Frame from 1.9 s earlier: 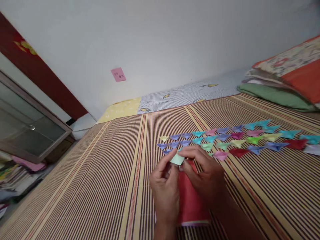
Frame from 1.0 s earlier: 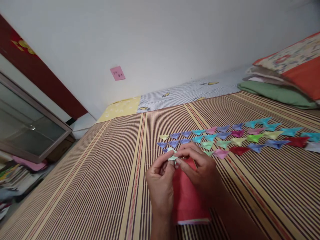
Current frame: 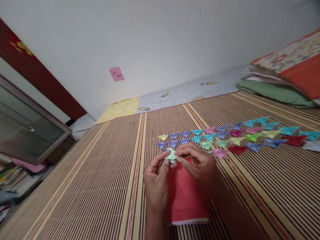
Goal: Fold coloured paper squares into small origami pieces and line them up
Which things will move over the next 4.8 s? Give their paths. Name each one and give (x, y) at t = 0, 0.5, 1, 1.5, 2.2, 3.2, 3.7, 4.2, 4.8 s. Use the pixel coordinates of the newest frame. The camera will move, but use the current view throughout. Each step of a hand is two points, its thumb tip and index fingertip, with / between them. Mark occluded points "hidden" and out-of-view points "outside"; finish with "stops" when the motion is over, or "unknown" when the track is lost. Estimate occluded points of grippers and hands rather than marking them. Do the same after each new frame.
left hand: (170, 157)/(170, 151) (172, 157)/(172, 155) (172, 157)/(165, 154) (172, 156)/(167, 154) (174, 158)/(174, 161) (173, 158)/(171, 156) (171, 160)/(165, 150) (166, 158)/(162, 153) (169, 159)/(168, 154)
right hand: (179, 156)/(176, 157) (178, 156)/(178, 160) (176, 158)/(178, 162) (176, 156)/(177, 160) (177, 160)/(178, 164) (175, 159)/(177, 160) (177, 160)/(172, 162) (175, 161)/(167, 165) (174, 159)/(172, 164)

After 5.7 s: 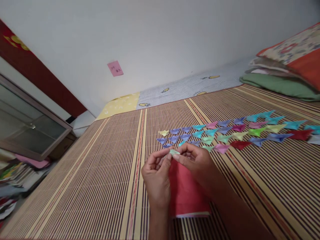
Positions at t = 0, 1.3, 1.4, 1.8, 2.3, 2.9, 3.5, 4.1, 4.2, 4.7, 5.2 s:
light green origami piece: (174, 153) (200, 215) outside hidden hidden hidden hidden hidden hidden hidden hidden
left hand: (172, 153)/(168, 150) (204, 215)/(200, 225) outside unknown
right hand: (173, 154)/(176, 157) (204, 220)/(206, 233) outside unknown

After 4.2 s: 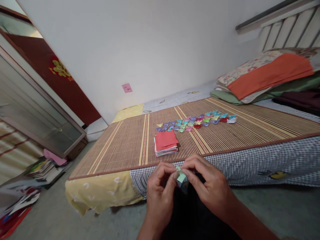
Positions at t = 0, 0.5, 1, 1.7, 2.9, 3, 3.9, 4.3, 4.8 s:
light green origami piece: (181, 175) (178, 170) (181, 172) (179, 174) (182, 176) (182, 176) (183, 176) (180, 167) (182, 170)
left hand: (178, 171)/(180, 176) (173, 167)/(175, 171) (178, 168)/(179, 172) (182, 168)/(182, 172) (185, 174)/(187, 176) (187, 174)/(187, 177) (175, 168)/(181, 172) (178, 167)/(180, 169) (177, 164)/(180, 165)
right hand: (185, 168)/(184, 175) (191, 165)/(189, 171) (190, 172)/(189, 179) (191, 176)/(190, 183) (187, 169)/(189, 175) (186, 170)/(187, 175) (189, 171)/(190, 176) (186, 166)/(187, 172) (189, 167)/(190, 173)

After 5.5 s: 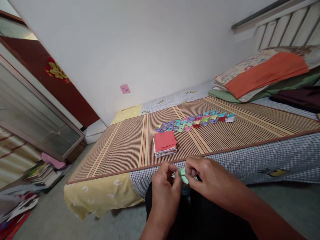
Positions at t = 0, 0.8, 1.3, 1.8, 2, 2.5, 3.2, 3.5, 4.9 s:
light green origami piece: (183, 175) (187, 176) (185, 175) (187, 177) (184, 176) (182, 170) (181, 170) (182, 168) (184, 174)
left hand: (178, 172)/(179, 174) (181, 173)/(187, 178) (180, 173)/(185, 177) (182, 174)/(188, 178) (182, 175)/(188, 175) (179, 169)/(183, 175) (178, 166)/(182, 172) (178, 167)/(184, 171) (179, 170)/(184, 170)
right hand: (191, 173)/(191, 179) (192, 172)/(189, 174) (191, 168)/(191, 175) (190, 170)/(189, 174) (188, 169)/(190, 176) (190, 167)/(187, 172) (196, 170)/(181, 168) (189, 174)/(180, 173) (184, 165)/(186, 172)

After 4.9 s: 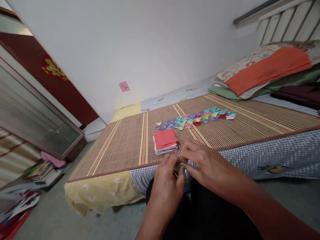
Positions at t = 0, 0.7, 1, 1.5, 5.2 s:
light green origami piece: (186, 171) (186, 164) (186, 163) (185, 162) (223, 120)
right hand: (186, 162)/(188, 169) (194, 162)/(192, 165) (192, 162)/(191, 163) (193, 164)/(188, 165) (226, 123)/(224, 123)

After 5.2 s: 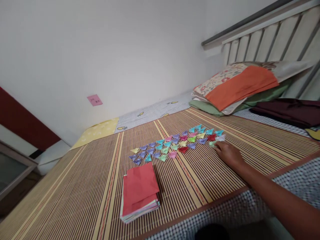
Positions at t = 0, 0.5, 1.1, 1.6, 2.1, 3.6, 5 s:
red paper sheet: (141, 184) (141, 184) (147, 171) (143, 171) (144, 177) (147, 163) (144, 168)
right hand: (216, 146)/(215, 147) (159, 171)/(160, 170) (154, 164)/(160, 164) (151, 159)/(152, 159) (149, 158)/(147, 160) (148, 154)/(146, 157) (148, 159)/(145, 163)

